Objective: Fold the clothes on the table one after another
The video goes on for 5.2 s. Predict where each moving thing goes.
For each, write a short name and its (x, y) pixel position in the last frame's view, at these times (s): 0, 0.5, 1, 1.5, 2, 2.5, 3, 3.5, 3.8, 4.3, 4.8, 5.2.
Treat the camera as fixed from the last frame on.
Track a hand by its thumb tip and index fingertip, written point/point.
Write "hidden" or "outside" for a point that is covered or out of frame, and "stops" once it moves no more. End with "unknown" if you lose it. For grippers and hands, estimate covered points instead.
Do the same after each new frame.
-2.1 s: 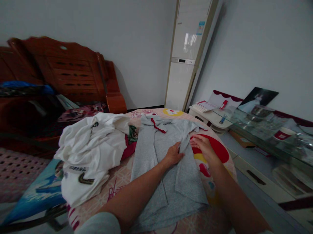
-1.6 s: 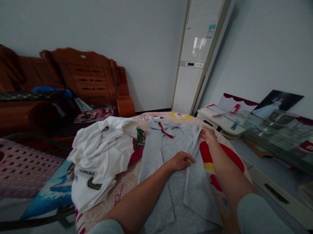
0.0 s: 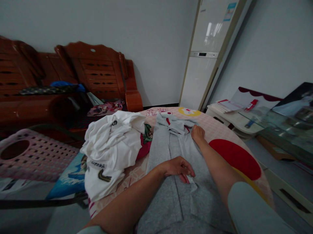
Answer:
gray hoodie with red drawstring: (179, 172) (180, 169) (183, 169) (181, 168) (181, 171) (181, 172) (181, 173) (181, 173) (181, 173) (181, 169) stops
left hand: (194, 176)/(195, 177) (178, 147)/(177, 144) (182, 131)/(181, 130) (174, 130)/(172, 124) (171, 150)/(172, 151) (172, 151)/(172, 153) stops
right hand: (194, 130)/(193, 129) (199, 133)/(196, 134) (194, 132)/(195, 132) (196, 136)/(195, 135) (183, 194)/(186, 190) (195, 204)/(188, 201) (194, 149)/(189, 144) (182, 146)/(181, 138) (184, 146)/(182, 139) (199, 142)/(195, 139) stops

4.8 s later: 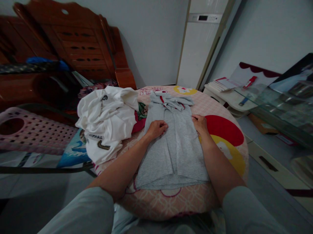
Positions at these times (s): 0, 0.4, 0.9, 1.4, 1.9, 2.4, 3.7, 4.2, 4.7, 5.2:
left hand: (166, 127)/(167, 129) (166, 127)/(167, 129) (165, 128)/(167, 130) (171, 113)/(171, 112) (173, 109)/(173, 112) (172, 111)/(172, 112) (168, 167)/(173, 168) (164, 160)/(169, 154) (165, 188)/(175, 167) (161, 173)/(171, 168)
right hand: (192, 118)/(189, 116) (192, 119)/(188, 117) (192, 119)/(188, 116) (194, 115)/(191, 116) (190, 110)/(189, 111) (193, 113)/(192, 114) (202, 151)/(194, 143) (188, 165)/(184, 159) (192, 184)/(179, 168) (193, 172)/(182, 167)

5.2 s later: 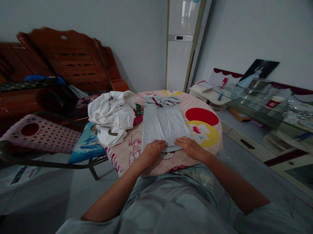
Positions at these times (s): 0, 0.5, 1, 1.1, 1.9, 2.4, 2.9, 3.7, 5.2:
gray hoodie with red drawstring: (164, 124) (163, 114) (162, 113) (162, 113) (167, 123) (169, 129) (168, 131) (166, 129) (167, 127)
left hand: (159, 150)/(166, 146) (144, 118)/(151, 118) (152, 131)/(157, 124) (150, 130)/(157, 124) (162, 126)/(164, 128) (153, 101)/(153, 99) (152, 104)/(153, 102) (149, 99)/(150, 95) (154, 104)/(156, 105)
right hand: (183, 146)/(175, 145) (183, 116)/(178, 117) (177, 127)/(171, 125) (176, 128)/(171, 126) (182, 128)/(185, 131) (180, 100)/(181, 98) (179, 102)/(178, 102) (168, 101)/(169, 93) (185, 98)/(183, 99)

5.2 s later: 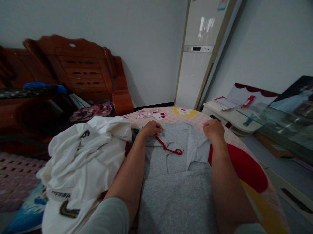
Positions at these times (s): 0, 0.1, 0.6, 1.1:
left hand: (160, 132)/(163, 132) (158, 130)/(160, 130) (144, 123)/(146, 122) (146, 126)/(145, 125)
right hand: (207, 128)/(203, 128) (190, 131)/(187, 132) (169, 142)/(166, 142) (181, 130)/(180, 132)

